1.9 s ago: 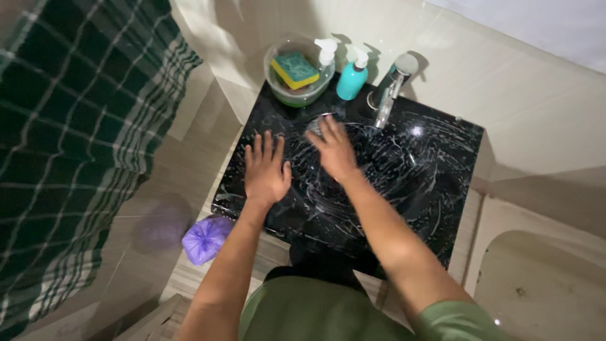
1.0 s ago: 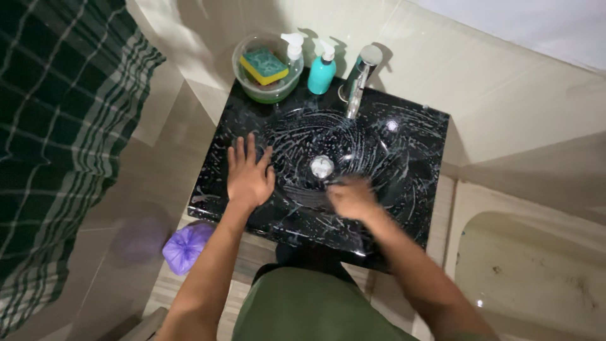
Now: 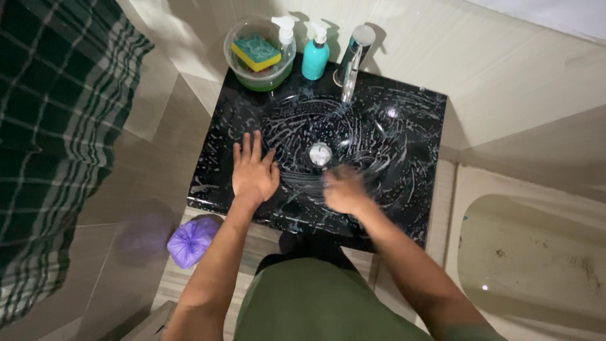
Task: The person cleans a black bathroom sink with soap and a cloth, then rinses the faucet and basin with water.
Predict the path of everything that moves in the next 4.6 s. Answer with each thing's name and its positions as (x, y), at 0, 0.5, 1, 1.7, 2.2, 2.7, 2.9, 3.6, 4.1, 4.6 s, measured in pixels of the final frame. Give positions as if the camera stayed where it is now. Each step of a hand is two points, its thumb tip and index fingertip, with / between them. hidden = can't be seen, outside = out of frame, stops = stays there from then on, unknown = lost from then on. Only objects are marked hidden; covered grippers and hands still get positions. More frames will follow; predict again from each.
gray steel wool scrubber: (330, 175) (316, 174) (302, 172) (291, 139) (312, 191) (306, 174) (319, 193) (313, 187) (316, 175) (318, 176)
left hand: (275, 164)/(272, 149) (315, 180)/(313, 168) (299, 178)/(303, 176) (286, 150)/(291, 138) (302, 188)/(299, 188) (297, 181)/(299, 181) (312, 197)/(314, 188) (313, 192)/(311, 180) (276, 167)/(270, 150) (274, 157)/(268, 140)
right hand: (328, 189)/(328, 170) (310, 188)/(307, 176) (355, 190)/(354, 180) (363, 186)/(362, 180) (362, 185)/(361, 179) (362, 183)/(361, 177) (362, 183)/(360, 178) (345, 186)/(341, 169) (325, 176)/(318, 168) (321, 183)/(314, 169)

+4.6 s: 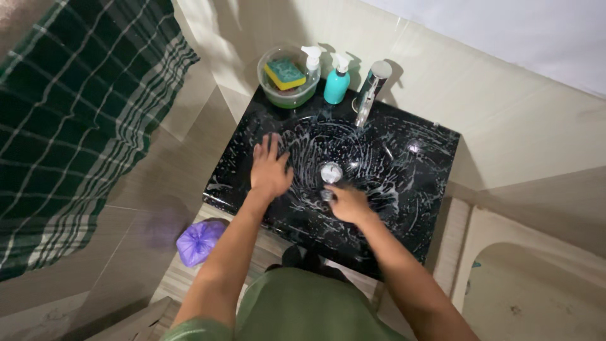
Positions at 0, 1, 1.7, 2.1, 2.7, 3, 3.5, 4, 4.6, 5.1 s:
gray steel wool scrubber: (329, 194) (339, 197) (317, 187) (312, 193) (330, 134) (283, 141) (332, 118) (324, 110) (360, 134) (399, 139)
left hand: (290, 170)/(286, 152) (288, 183)/(282, 165) (283, 179)/(277, 156) (284, 177)/(277, 152) (284, 175)/(275, 148) (281, 169)/(262, 143) (281, 169)/(263, 143) (281, 168)/(262, 143) (281, 171)/(265, 143) (282, 172)/(270, 144)
right hand: (331, 201)/(326, 187) (342, 204)/(338, 192) (318, 192)/(319, 184) (314, 200)/(308, 185) (329, 147)/(325, 127) (285, 159)/(276, 136) (327, 139)/(321, 116) (323, 124)/(317, 104) (363, 147)/(350, 133) (398, 153)/(395, 134)

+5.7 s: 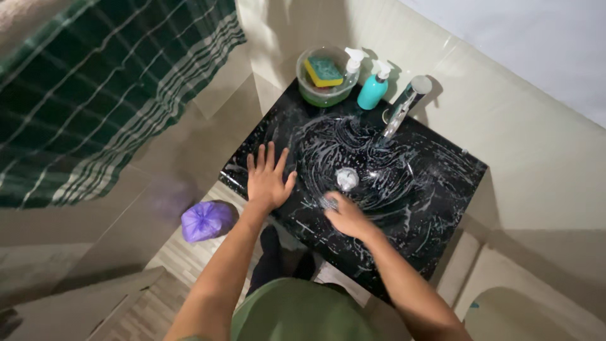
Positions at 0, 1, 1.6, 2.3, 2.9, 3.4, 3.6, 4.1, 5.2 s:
gray steel wool scrubber: (330, 202) (309, 185) (289, 179) (286, 194) (287, 196) (288, 199) (273, 188) (305, 200) (274, 129)
left hand: (294, 173)/(284, 147) (276, 177)/(268, 153) (272, 177)/(271, 153) (276, 178)/(276, 160) (299, 220)/(303, 202) (301, 220)/(302, 200) (285, 204)/(285, 187) (312, 218)/(316, 200) (281, 142)/(281, 123)
right hand: (326, 211)/(326, 195) (301, 194)/(307, 176) (276, 189)/(282, 172) (276, 204)/(297, 180) (340, 229)/(352, 218) (340, 226)/(349, 219) (341, 226)/(349, 220) (341, 224)/(347, 220) (328, 214)/(332, 219)

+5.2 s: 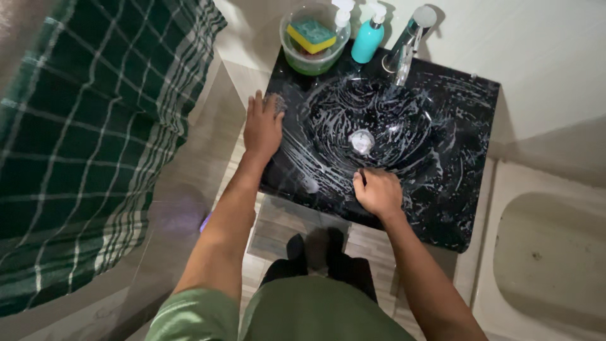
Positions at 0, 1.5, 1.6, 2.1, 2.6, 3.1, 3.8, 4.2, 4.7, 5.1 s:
gray steel wool scrubber: (273, 104) (278, 78) (285, 77) (281, 82) (314, 107) (286, 108) (356, 152) (369, 143) hidden hidden
clear plastic tub with sponge and pump bottle: (314, 40) (314, 40) (314, 40) (314, 40) (314, 40) (314, 40) (314, 40) (314, 40) (314, 40) (307, 23)
left hand: (284, 115)/(278, 95) (288, 87)/(276, 65) (294, 88)/(283, 65) (291, 92)/(279, 69) (321, 117)/(316, 93) (299, 118)/(290, 96) (365, 167)/(353, 135) (337, 140)/(335, 124) (294, 70)/(284, 63) (281, 19)/(279, 9)
right hand: (356, 174)/(361, 178) (355, 170)/(358, 171) (355, 171)/(358, 171) (355, 171)/(358, 174) (357, 172)/(361, 175) (371, 179)/(374, 178) (376, 156)/(372, 149) (372, 147)/(384, 132) (354, 99)/(361, 87) (335, 34)/(346, 29)

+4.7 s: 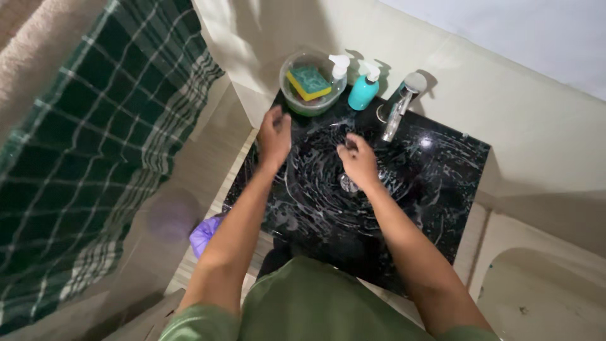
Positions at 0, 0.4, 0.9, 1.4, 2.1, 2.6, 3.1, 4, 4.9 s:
clear plastic tub with sponge and pump bottle: (312, 83) (302, 76) (297, 92) (324, 143) (431, 179) (453, 167) stops
teal pump soap bottle: (364, 91) (364, 91) (364, 91) (364, 91) (364, 91) (364, 91) (364, 91) (349, 144) (416, 133)
left hand: (286, 117)/(279, 109) (280, 71)/(279, 62) (279, 99)/(270, 87) (308, 149)/(299, 135) (337, 189)/(336, 175) (331, 196)/(331, 181) (342, 139)/(333, 120) (364, 155)/(352, 134) (423, 148)/(418, 116)
right hand: (341, 148)/(349, 137) (327, 90)/(339, 85) (312, 105)/(329, 95) (335, 151)/(349, 142) (444, 188)/(456, 184) (468, 175)/(478, 172) (467, 180)/(473, 179) (468, 176)/(470, 173) (470, 178)/(478, 173)

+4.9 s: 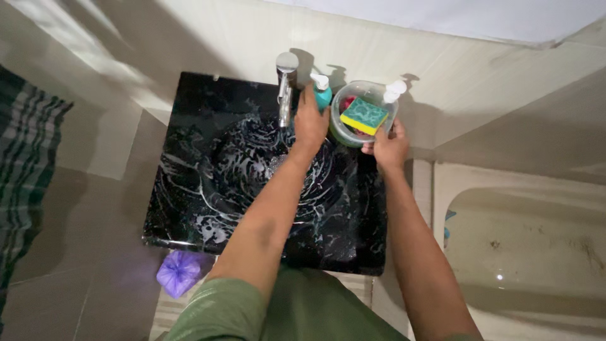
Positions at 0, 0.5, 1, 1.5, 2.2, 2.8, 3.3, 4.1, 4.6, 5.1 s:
gray steel wool scrubber: (278, 165) (278, 165) (270, 173) (221, 182) (193, 151) (183, 161) (197, 161) (191, 154) (187, 144) (180, 107)
left hand: (328, 108)/(310, 80) (315, 137)/(312, 125) (276, 192)/(271, 167) (223, 190)/(224, 169) (216, 158)/(208, 140) (203, 168)/(196, 156) (211, 178)/(208, 156) (208, 163)/(203, 147) (206, 156)/(202, 140) (195, 120)/(191, 102)
right hand: (380, 123)/(387, 115) (383, 136)/(385, 133) (320, 179)/(321, 165) (285, 208)/(281, 191) (277, 209)/(278, 196) (277, 204)/(279, 192) (281, 208)/(279, 194) (257, 170)/(246, 144) (252, 151)/(238, 121) (256, 148)/(243, 116)

